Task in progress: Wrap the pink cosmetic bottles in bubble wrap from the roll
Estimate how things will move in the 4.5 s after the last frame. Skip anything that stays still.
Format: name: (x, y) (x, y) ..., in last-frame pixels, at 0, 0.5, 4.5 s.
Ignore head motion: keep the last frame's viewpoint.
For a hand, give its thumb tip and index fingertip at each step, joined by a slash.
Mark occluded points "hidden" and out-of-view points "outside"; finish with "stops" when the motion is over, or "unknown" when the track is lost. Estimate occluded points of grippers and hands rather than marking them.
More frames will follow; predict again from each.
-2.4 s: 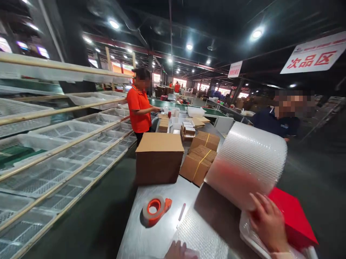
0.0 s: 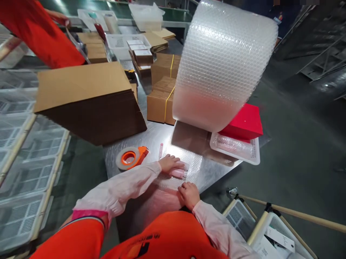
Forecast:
pink bottles in bubble wrap: (178, 170) (181, 172) (186, 161)
left hand: (172, 175)/(183, 166) (173, 177)/(184, 162) (181, 161)/(185, 152)
right hand: (179, 191)/(179, 191) (180, 193)/(181, 194) (183, 158)/(187, 152)

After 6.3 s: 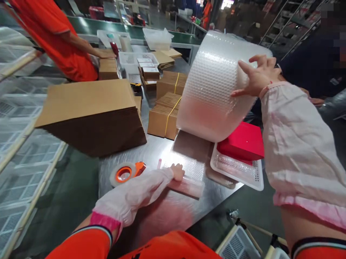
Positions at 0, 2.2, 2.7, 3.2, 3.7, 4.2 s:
large bubble wrap roll: (222, 86) (231, 99) stops
small pink cutter: (159, 164) hidden (201, 176) (156, 158) (159, 154) (159, 154)
pink bottles in bubble wrap: (184, 186) (176, 190) (184, 194) (178, 190) stops
right hand: (224, 94)/(239, 63) (199, 182)/(200, 182) (202, 181)/(200, 183) (202, 179)/(200, 180) (190, 175)/(189, 175) (181, 190)/(180, 179)

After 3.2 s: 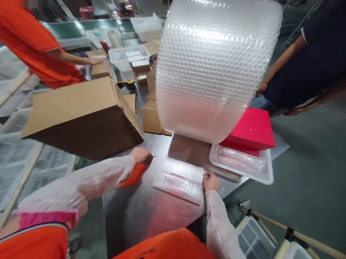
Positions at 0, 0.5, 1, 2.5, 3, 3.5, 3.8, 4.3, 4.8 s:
orange tape dispenser: (134, 174) (134, 174) (134, 174) (124, 172) (134, 178) (170, 171) (174, 179) (167, 191) (146, 216)
pink bottles in bubble wrap: (179, 186) (182, 187) (181, 186) (169, 186) (172, 186) (173, 181) (176, 190) (177, 196) (169, 186)
left hand: (151, 153)/(151, 155) (180, 168)/(185, 165) (177, 176)/(177, 178) (138, 180)/(134, 167) (136, 180)/(137, 165) (181, 172)/(178, 163) (183, 176)/(179, 172) (171, 198)/(172, 185) (147, 233)/(153, 202)
right hand: (204, 173)/(202, 175) (191, 170)/(190, 170) (181, 186)/(180, 175) (174, 203)/(176, 182) (179, 199)/(176, 183) (178, 192)/(177, 179) (174, 197)/(177, 185) (172, 196)/(178, 176) (169, 197)/(171, 175)

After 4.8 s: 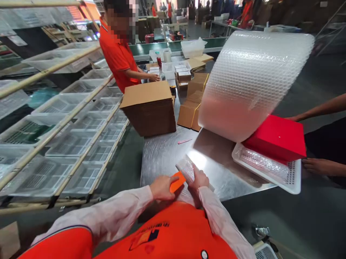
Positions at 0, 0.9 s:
orange tape dispenser: (174, 183) (163, 168)
left hand: (174, 196)/(178, 178) (165, 173)/(167, 158)
right hand: (190, 182)/(194, 164) (183, 183)/(193, 162)

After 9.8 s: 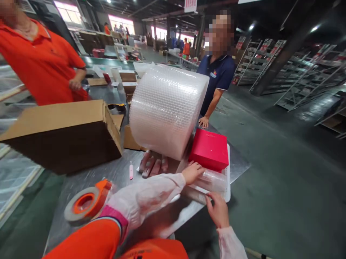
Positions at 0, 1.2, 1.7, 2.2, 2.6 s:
large bubble wrap roll: (168, 110) (168, 110) (168, 110) (168, 110) (169, 102)
pink bottles in bubble wrap: (195, 194) (178, 182) stops
pink cosmetic bottles: (157, 165) hidden (155, 163) (153, 165) (145, 180)
right hand: (205, 196)/(203, 194) (165, 166)/(166, 159) (156, 176)/(159, 170) (161, 175)/(157, 175) (154, 197)/(151, 199)

